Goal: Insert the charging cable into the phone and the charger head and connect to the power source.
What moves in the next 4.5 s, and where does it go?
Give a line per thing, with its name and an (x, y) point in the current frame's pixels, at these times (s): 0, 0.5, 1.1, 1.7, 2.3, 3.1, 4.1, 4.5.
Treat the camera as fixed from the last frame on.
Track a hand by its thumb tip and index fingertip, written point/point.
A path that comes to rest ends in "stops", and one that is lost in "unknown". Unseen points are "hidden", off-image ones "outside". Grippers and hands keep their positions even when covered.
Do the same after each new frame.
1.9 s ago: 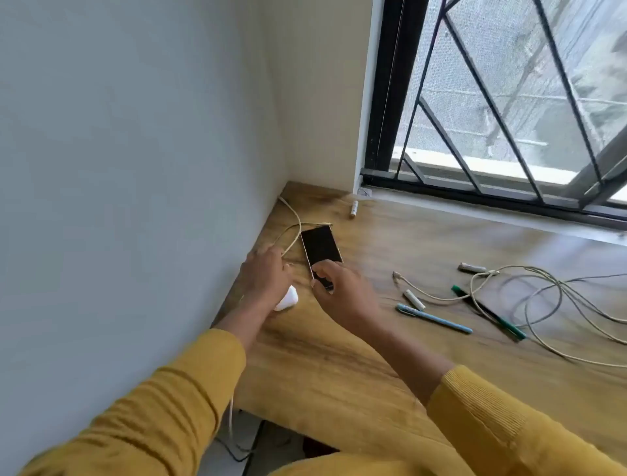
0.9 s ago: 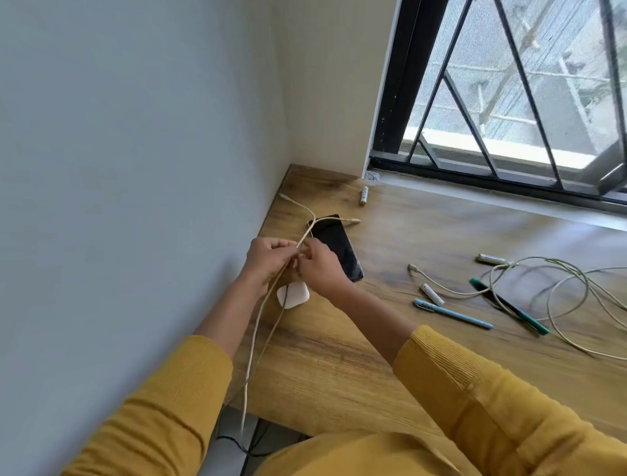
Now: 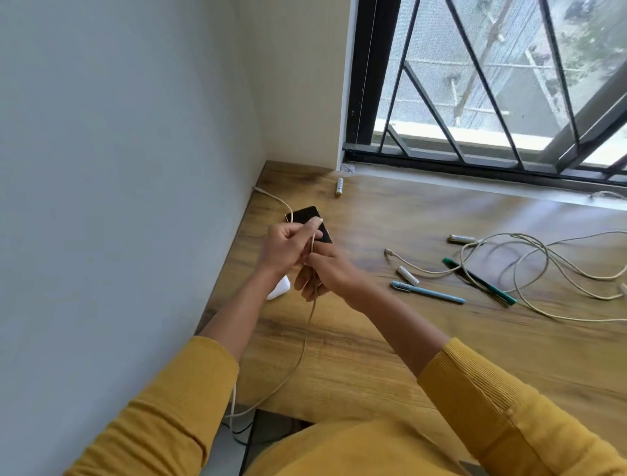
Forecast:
black smartphone: (313, 222) (313, 222) (313, 222) (318, 237) (334, 238) (360, 250) (362, 254) (352, 250)
worn beige charging cable: (304, 345) (303, 359) (307, 358) (316, 356) (332, 364) (355, 372) (347, 369) (331, 368)
left hand: (315, 220)/(318, 239) (349, 269)/(346, 274) (326, 266)/(332, 261) (299, 267)/(346, 245) (331, 276)/(363, 242) (362, 282)/(368, 224) (361, 281)/(371, 224) (341, 278)/(372, 229)
right hand: (310, 259)/(297, 266) (351, 254)/(345, 267) (347, 279)/(353, 283) (341, 284)/(347, 287) (364, 272)/(364, 279) (386, 253)/(394, 266) (388, 254)/(398, 261) (378, 264)/(387, 277)

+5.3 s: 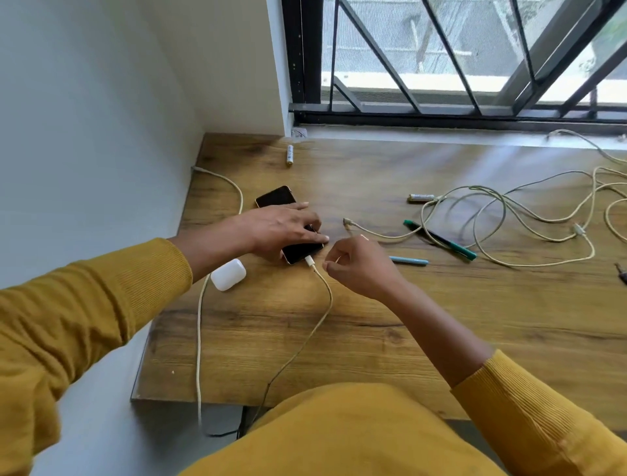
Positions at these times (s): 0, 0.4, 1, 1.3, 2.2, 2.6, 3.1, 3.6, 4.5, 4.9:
white earbud case: (228, 274) (228, 274) (228, 274) (229, 275) (231, 277) (238, 265) (246, 257) (249, 259) (246, 265) (246, 263)
white charging cable: (201, 299) (201, 299) (232, 211) (195, 318) (239, 335) (230, 334) (234, 332) (241, 328) (246, 320) (244, 315)
left hand: (279, 250)/(330, 235) (269, 221)/(289, 200) (235, 215)/(238, 220) (269, 246)/(268, 251) (229, 294)/(237, 255) (247, 272)/(241, 241) (260, 261)/(242, 235) (263, 263)/(245, 237) (263, 272)/(248, 246) (259, 274)/(243, 245)
right hand: (326, 263)/(328, 266) (321, 259)/(321, 261) (307, 247)/(303, 253) (295, 223)/(291, 235) (281, 238)/(276, 242) (274, 259)/(273, 264) (275, 261)/(277, 267) (275, 264)/(276, 268) (271, 269)/(272, 274) (268, 278)/(273, 286)

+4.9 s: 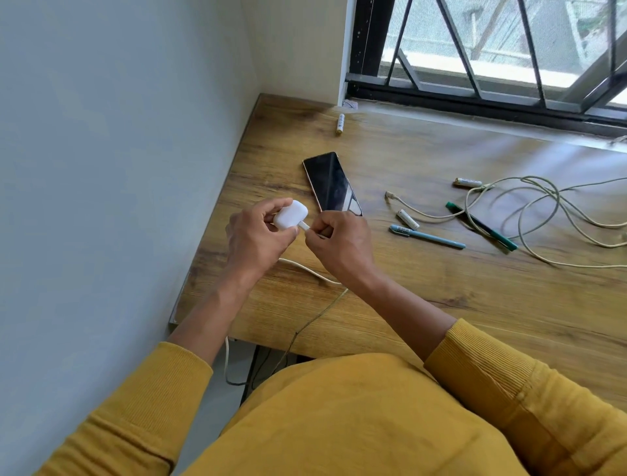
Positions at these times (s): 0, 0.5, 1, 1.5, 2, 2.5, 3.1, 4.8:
white charging cable: (286, 260) (285, 260) (290, 263) (235, 307) stops
left hand: (301, 229)/(290, 199) (295, 230)/(282, 199) (297, 230)/(285, 203) (298, 252)/(293, 226) (296, 386)/(293, 362) (241, 449)/(233, 424) (263, 425)/(259, 412) (245, 337)/(225, 338)
right hand: (310, 233)/(313, 240) (307, 233)/(309, 236) (319, 239)/(323, 222) (313, 244)/(314, 225) (310, 357)/(304, 345) (260, 413)/(257, 400) (287, 386)/(283, 379) (229, 319)/(229, 307)

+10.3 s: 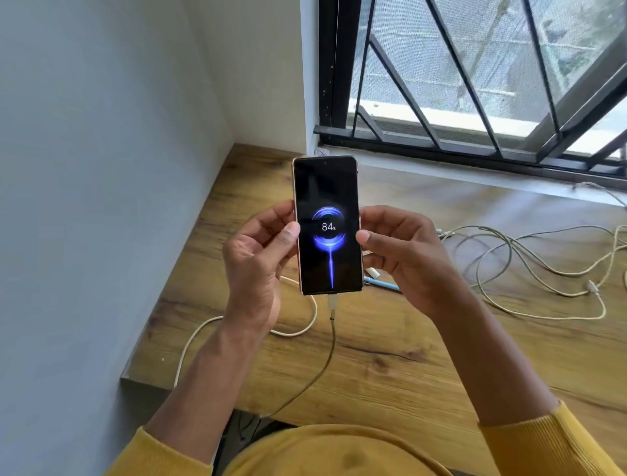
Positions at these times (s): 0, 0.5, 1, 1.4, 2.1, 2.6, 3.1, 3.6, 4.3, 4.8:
black smartphone: (328, 225) (320, 224) (316, 223) (320, 231) (304, 222) (295, 233) (267, 286) stops
white earbud case: (252, 267) (252, 267) (252, 267) (252, 267) (252, 267) (252, 267) (253, 266) (259, 262) (284, 239) (278, 228)
white charging cable: (276, 333) (276, 333) (276, 333) (276, 333) (276, 333) (276, 333) (257, 324) (244, 326) (218, 333) (186, 345)
left hand: (295, 230)/(292, 208) (285, 227)/(288, 195) (287, 229)/(289, 199) (298, 240)/(294, 219) (298, 248)/(308, 236) (289, 260)/(285, 240) (264, 278)/(241, 262) (263, 280)/(247, 249) (276, 266)/(272, 216) (268, 260)/(259, 199)
right hand: (359, 238)/(349, 219) (361, 236)/(346, 210) (354, 238)/(343, 212) (349, 242)/(335, 225) (329, 246)/(319, 243) (326, 252)/(326, 252) (284, 266)/(280, 250) (284, 266)/(273, 239) (302, 258)/(297, 221) (298, 248)/(294, 202)

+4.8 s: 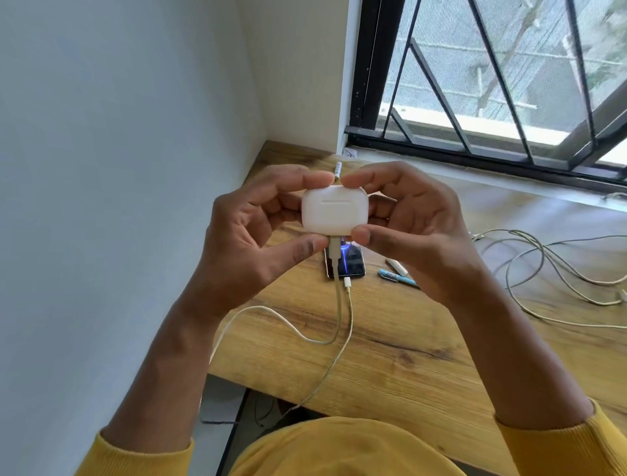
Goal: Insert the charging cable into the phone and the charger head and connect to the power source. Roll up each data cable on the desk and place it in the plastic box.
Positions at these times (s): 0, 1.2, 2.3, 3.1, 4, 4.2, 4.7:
white earbud case: (334, 210) (335, 191) (295, 229) (284, 249) stops
left hand: (324, 240)/(318, 182) (325, 224)/(317, 153) (294, 250)/(287, 213) (286, 260)/(277, 239) (335, 271)/(345, 254) (371, 284)/(383, 269) (434, 313)/(448, 306)
right hand: (353, 230)/(350, 186) (354, 209)/(352, 160) (309, 243)/(309, 217) (296, 265)/(291, 237) (361, 270)/(356, 251) (396, 278)/(393, 261) (483, 299)/(477, 287)

